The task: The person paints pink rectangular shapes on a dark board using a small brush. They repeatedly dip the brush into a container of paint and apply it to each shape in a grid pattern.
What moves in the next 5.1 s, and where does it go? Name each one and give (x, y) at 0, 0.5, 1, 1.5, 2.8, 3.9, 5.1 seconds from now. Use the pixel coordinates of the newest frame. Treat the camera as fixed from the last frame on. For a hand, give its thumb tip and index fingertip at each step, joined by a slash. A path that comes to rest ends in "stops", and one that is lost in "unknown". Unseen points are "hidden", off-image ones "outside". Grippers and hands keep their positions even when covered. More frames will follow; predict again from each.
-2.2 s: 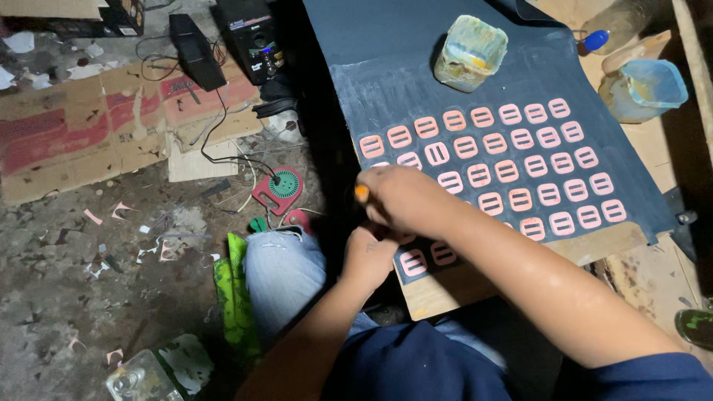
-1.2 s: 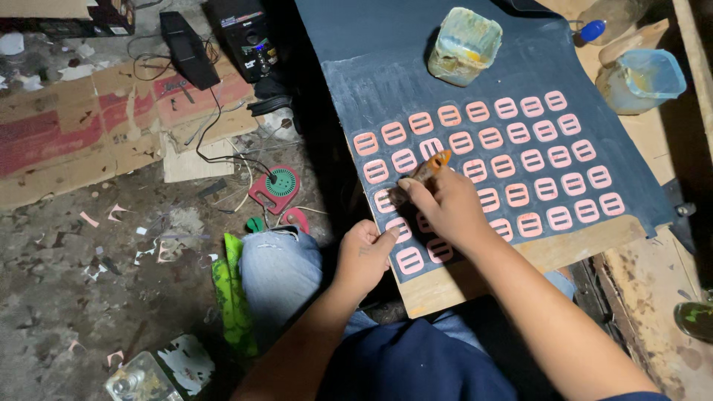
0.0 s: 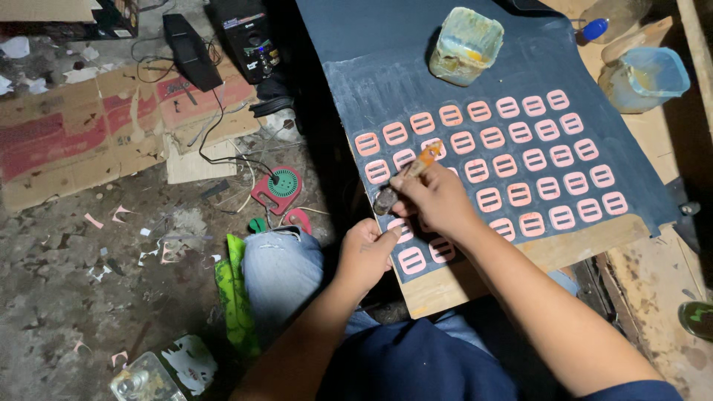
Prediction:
small orange-handled brush: (408, 176) (438, 171) (392, 182) (490, 167) (387, 219) (431, 196) (406, 154)
left hand: (398, 229)/(394, 237) (398, 230)/(396, 234) (396, 232)/(396, 237) (397, 243)/(399, 255) (407, 260)/(411, 256) (408, 260)/(411, 262) (412, 259)/(412, 263)
right hand: (394, 180)/(396, 183) (422, 172)/(427, 177) (380, 190)/(391, 183) (473, 165)/(472, 166) (384, 228)/(380, 220) (417, 212)/(423, 207) (399, 177)/(400, 163)

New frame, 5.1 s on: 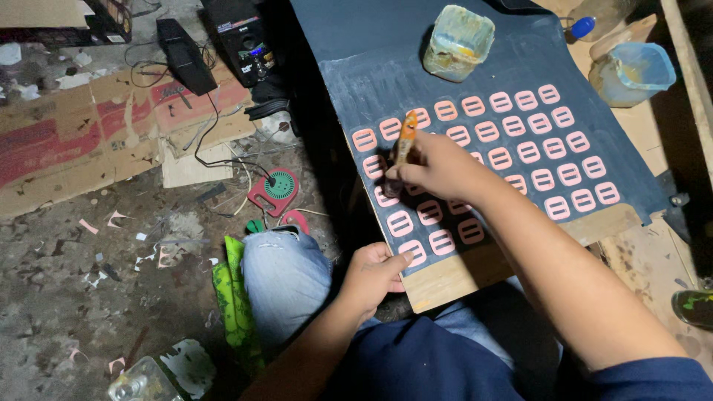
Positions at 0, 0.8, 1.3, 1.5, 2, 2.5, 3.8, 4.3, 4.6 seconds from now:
small orange-handled brush: (402, 150) (387, 156) (427, 233) (439, 234) (396, 213) (416, 192) (436, 205) (402, 178) (362, 212)
right hand: (396, 173)/(397, 159) (390, 182)/(394, 169) (421, 246)/(414, 235) (427, 245)/(423, 234) (402, 230)/(395, 216) (405, 209)/(414, 202) (418, 219)/(426, 215) (392, 197)/(401, 189) (366, 232)/(371, 219)

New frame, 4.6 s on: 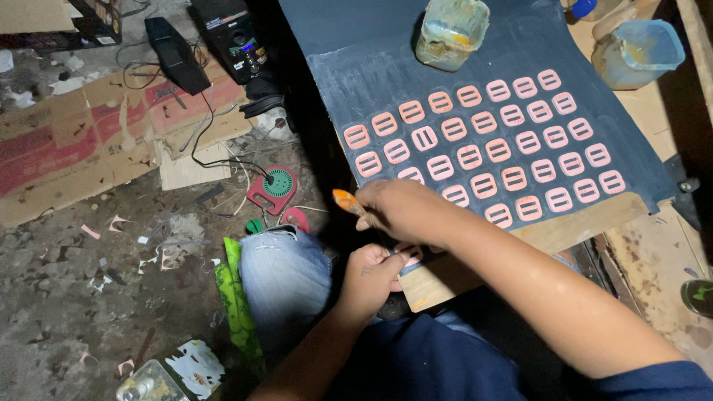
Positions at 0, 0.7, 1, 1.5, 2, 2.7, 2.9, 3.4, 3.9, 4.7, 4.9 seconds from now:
small orange-handled brush: (359, 209) (411, 185) (400, 212) (398, 161) (411, 153) (392, 159) (417, 133) (452, 48) (464, 9) (441, 225) (444, 226)
left hand: (405, 253)/(411, 253) (405, 251)/(408, 256) (403, 250)/(407, 253) (405, 253)/(410, 252) (408, 252)/(413, 249) (408, 252)/(415, 250) (408, 252)/(414, 250) (407, 256)/(415, 253) (404, 268)/(412, 267) stops
right hand: (363, 230)/(367, 216) (400, 200)/(398, 199) (399, 229)/(401, 220) (387, 179)/(398, 170) (390, 156)/(393, 160) (380, 169)/(387, 164) (398, 144)/(404, 144) (423, 48)/(431, 40) (439, 13)/(454, 9) (427, 232)/(434, 224) (425, 234)/(432, 227)

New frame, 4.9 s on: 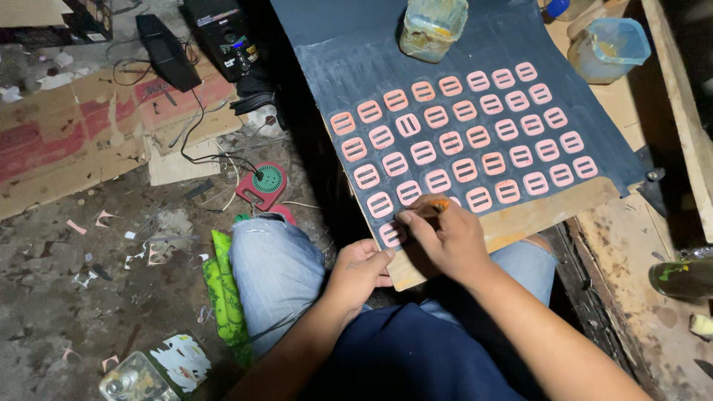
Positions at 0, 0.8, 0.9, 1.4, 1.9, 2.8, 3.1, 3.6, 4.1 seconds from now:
small orange-handled brush: (427, 211) (399, 187) (392, 199) (418, 208) outside (445, 186) (431, 201) (449, 215) (393, 176)
left hand: (391, 252)/(397, 251) (389, 254)/(398, 249) (389, 255)/(398, 251) (388, 257)/(399, 251) (387, 267)/(397, 267) (384, 258)/(395, 254) (381, 256)/(391, 251) stops
right hand: (408, 218)/(415, 212) (389, 200)/(404, 194) (379, 210)/(395, 204) (404, 216)/(417, 205) outside (434, 188)/(431, 191) (421, 207)/(424, 206) (432, 217)/(436, 222) (383, 195)/(396, 180)

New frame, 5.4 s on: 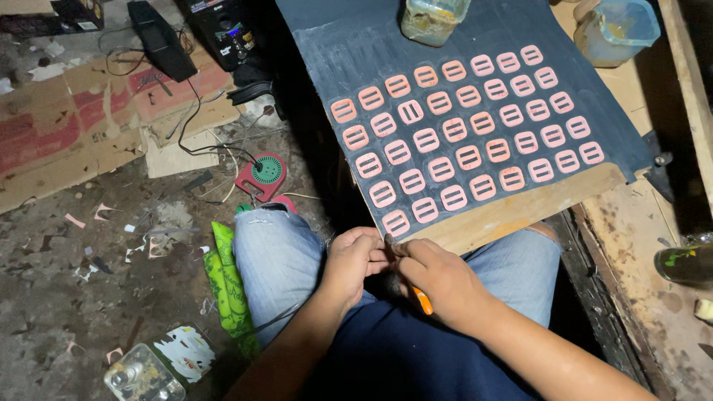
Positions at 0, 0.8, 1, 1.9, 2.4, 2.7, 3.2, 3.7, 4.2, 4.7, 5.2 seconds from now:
small orange-handled brush: (407, 278) (414, 268) (442, 261) (414, 230) (408, 212) (532, 30) outside (482, 57) (405, 198) (400, 204) (395, 202)
left hand: (373, 237)/(385, 236) (384, 241)/(391, 239) (385, 242)/(391, 241) (384, 243)/(389, 243) (385, 244)/(388, 245) (384, 246)/(388, 249) (384, 258)/(385, 260) (386, 247)/(396, 249) stops
right hand: (403, 286)/(399, 266) (407, 275)/(399, 258) (429, 265)/(426, 250) (405, 240)/(406, 232) (395, 221)/(398, 213) (499, 44)/(504, 39) (424, 1)/outside (467, 66)/(467, 72) (403, 218)/(408, 202) (399, 223)/(397, 205) (390, 219)/(388, 201)

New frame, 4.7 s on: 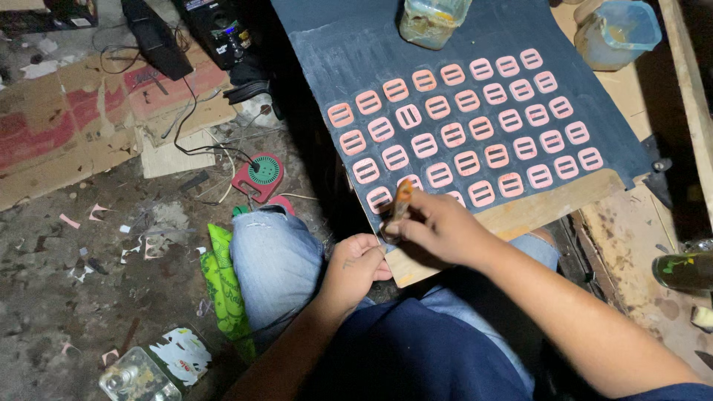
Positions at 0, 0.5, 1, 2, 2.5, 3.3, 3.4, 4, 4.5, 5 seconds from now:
small orange-handled brush: (398, 209) (392, 207) (401, 189) (416, 204) (415, 195) (458, 217) (475, 206) outside outside (524, 145)
left hand: (384, 246)/(390, 248) (383, 249)/(390, 250) (383, 248)/(391, 248) (383, 246)/(391, 245) (382, 246)/(392, 246) (376, 244)/(386, 244) (368, 238)/(377, 234) (318, 187)/(298, 166) (330, 180)/(315, 158) (324, 181)/(311, 161)
right hand: (397, 228)/(395, 210) (387, 225)/(386, 207) (391, 204)/(400, 188) (402, 221)/(412, 209) (395, 208)/(406, 207) (440, 223)/(444, 220) (456, 208)/(461, 199) outside outside (517, 140)/(514, 138)

